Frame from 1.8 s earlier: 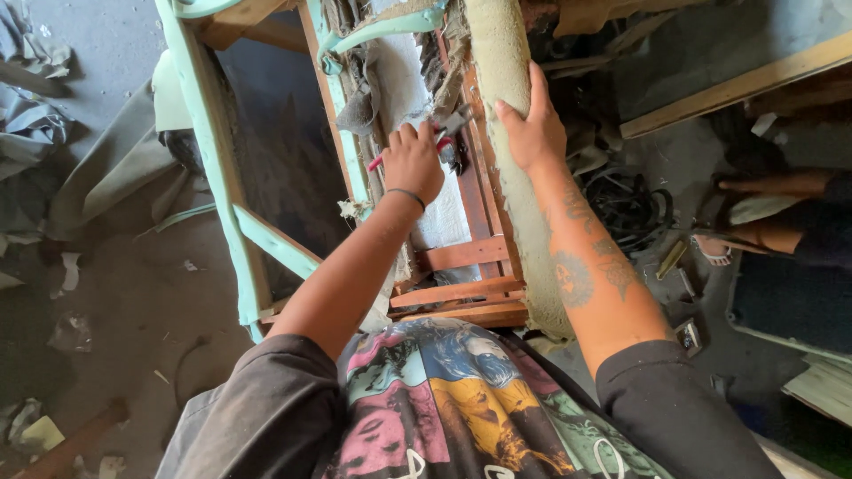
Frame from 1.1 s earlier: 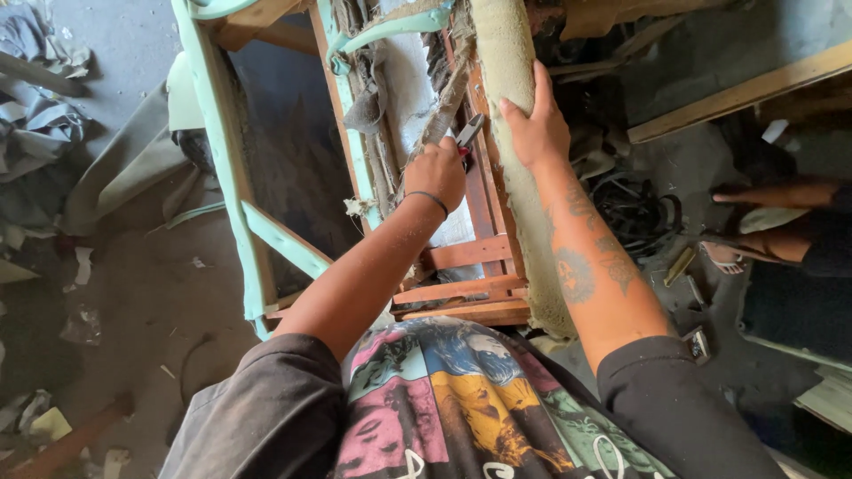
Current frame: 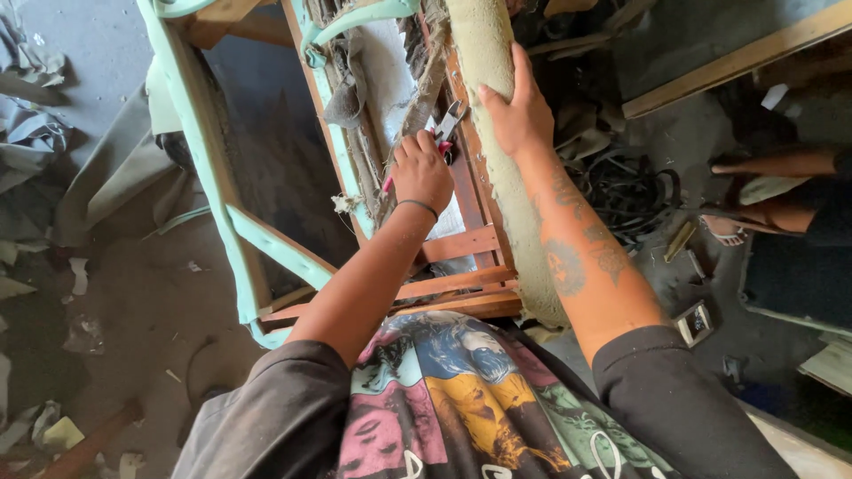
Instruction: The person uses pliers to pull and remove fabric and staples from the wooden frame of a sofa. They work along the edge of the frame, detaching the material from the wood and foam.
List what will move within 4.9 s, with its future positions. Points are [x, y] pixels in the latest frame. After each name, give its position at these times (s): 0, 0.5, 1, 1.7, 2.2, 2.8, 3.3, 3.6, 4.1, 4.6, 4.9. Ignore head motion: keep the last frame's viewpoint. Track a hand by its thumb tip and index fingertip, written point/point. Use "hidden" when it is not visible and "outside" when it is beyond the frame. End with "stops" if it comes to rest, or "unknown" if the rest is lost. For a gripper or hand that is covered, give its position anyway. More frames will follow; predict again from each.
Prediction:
red-handled pliers: [441, 134] [438, 131] [424, 136] [459, 133] [463, 133] [447, 139] [446, 130] [448, 125] [446, 141] stops
left hand: [434, 154]/[428, 147] [422, 147]/[426, 138] [421, 158]/[432, 150] [453, 154]/[449, 154] [468, 147]/[454, 157] [446, 172]/[442, 162] [446, 156]/[435, 148] [447, 150]/[437, 145] [447, 167]/[456, 158] [437, 155]/[435, 157] [444, 154]/[440, 155]

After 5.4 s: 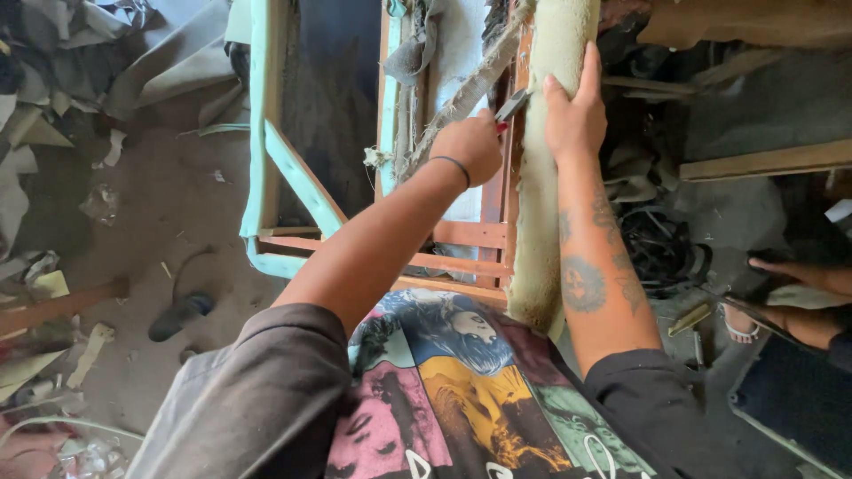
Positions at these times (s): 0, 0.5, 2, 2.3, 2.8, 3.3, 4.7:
red-handled pliers: [503, 118] [473, 113] [492, 106] [480, 95] [493, 103] [501, 99] [495, 114]
left hand: [491, 137]/[485, 136] [462, 126]/[469, 120] [486, 124]/[493, 124] [468, 132]/[479, 113] [482, 129]/[475, 118] [484, 120]/[485, 121] [494, 140]/[505, 126]

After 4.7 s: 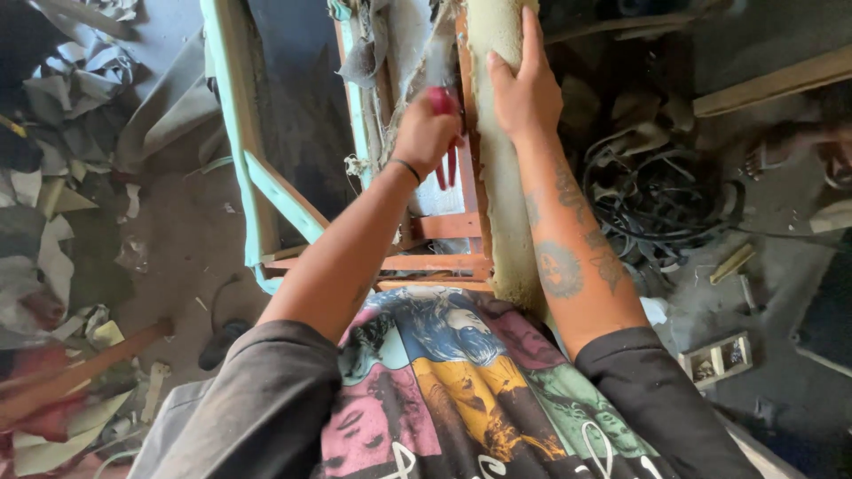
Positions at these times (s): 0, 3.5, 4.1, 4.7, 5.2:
red-handled pliers: [442, 104] outside outside [378, 56] [405, 30]
long frayed gray-brown fabric strip: [415, 80] [327, 150] [169, 93] [283, 100] [256, 70]
left hand: [447, 131]/[455, 114] [8, 218]/[12, 226] outside [351, 61]/[372, 72] [389, 26]/[403, 47]
right hand: [494, 57]/[528, 11] [333, 159]/[342, 154] outside/[250, 30] [256, 97]/[249, 80] [215, 49]/[187, 58]

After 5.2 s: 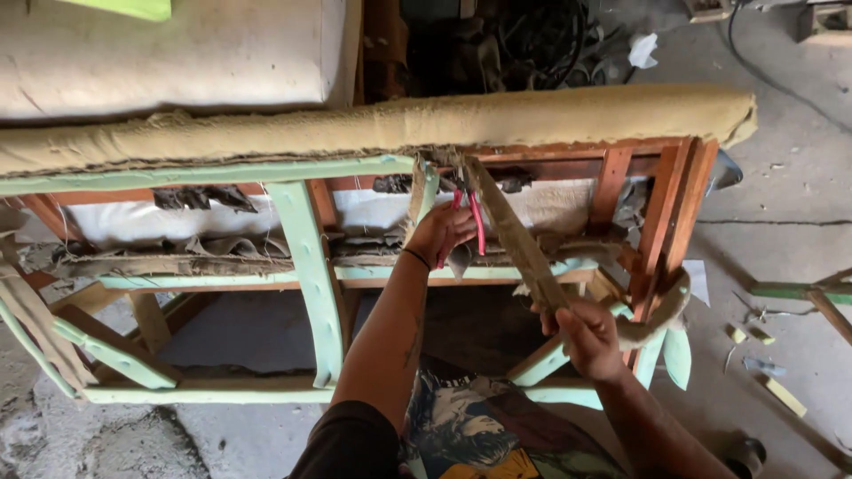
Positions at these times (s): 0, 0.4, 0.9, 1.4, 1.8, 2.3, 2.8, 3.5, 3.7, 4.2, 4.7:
red-handled pliers: [467, 200] [456, 193] [449, 196] [465, 208] [475, 201] [453, 204] [439, 193] stops
long frayed gray-brown fabric strip: [546, 293] [504, 275] [417, 287] [372, 264] [380, 252] [516, 275] [530, 283] [545, 301] [568, 289] [533, 313] [611, 272]
left hand: [466, 210]/[474, 206] [457, 202]/[471, 203] [453, 201]/[467, 203] [441, 194]/[476, 201] [460, 205]/[482, 188] [461, 207]/[462, 211] [445, 202]/[446, 210] stops
right hand: [559, 303]/[549, 337] [532, 323]/[545, 335] [441, 331]/[448, 333] [405, 312]/[405, 314] [418, 304]/[401, 299] [604, 263]/[618, 250] [634, 263]/[667, 265] [673, 297]/[676, 308] [684, 263]/[675, 274] [681, 292]/[682, 299] [726, 255]/[723, 272]

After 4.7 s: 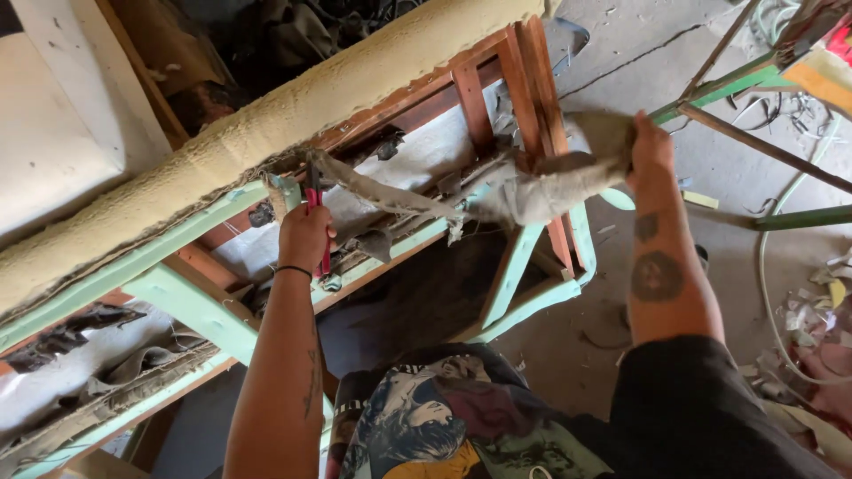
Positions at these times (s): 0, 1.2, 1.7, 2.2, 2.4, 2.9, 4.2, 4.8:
red-handled pliers: [315, 202] [327, 200] [323, 196] [321, 208] [321, 194] [324, 180] [315, 185] hidden
long frayed gray-brown fabric strip: [499, 202] [478, 304] [433, 248] stops
left hand: [326, 213]/[329, 218] [338, 201]/[342, 210] [337, 199]/[343, 204] [334, 216]/[336, 234] [335, 201]/[330, 221] [335, 181]/[327, 200] [313, 202]/[324, 213] unknown
right hand: [594, 123]/[602, 138] [567, 410]/[577, 402] [479, 221]/[482, 204] [308, 48]/[329, 57] [308, 49]/[321, 55] [310, 51]/[319, 53] [338, 43]/[348, 47] [381, 11]/[399, 24]

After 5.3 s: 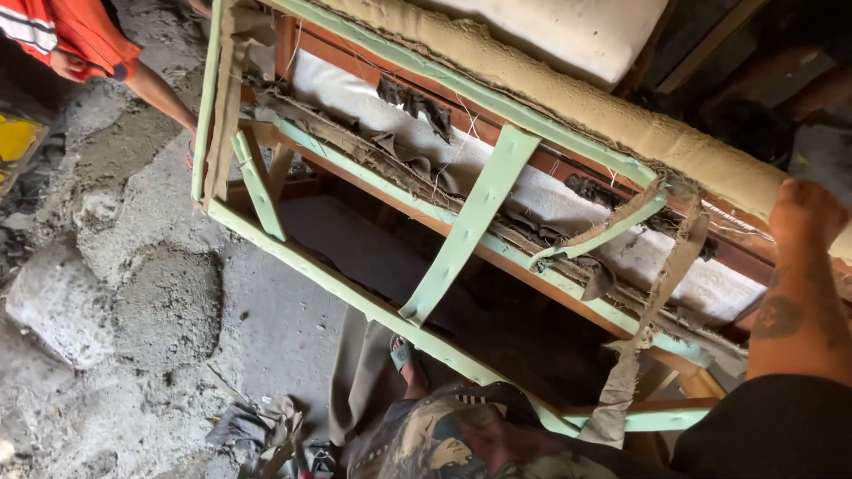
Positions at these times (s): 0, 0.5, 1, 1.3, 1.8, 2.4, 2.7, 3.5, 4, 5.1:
red-handled pliers: hidden [341, 402] [467, 289] [613, 257] [657, 237] [661, 224] [641, 241] [659, 228] [652, 243] [651, 221]
long frayed gray-brown fabric strip: [646, 326] [638, 328] [667, 324] [737, 297] [688, 312] [616, 321] [591, 334] [646, 249] [655, 248] [636, 219]
right hand: [793, 174]/[786, 198] [611, 260]/[653, 264] [677, 306]/[659, 302] [823, 296]/[774, 255] [803, 320]/[759, 283] [642, 316]/[626, 301] [613, 335]/[601, 331] [645, 266]/[616, 255] [621, 262]/[612, 278] [624, 236]/[627, 227]

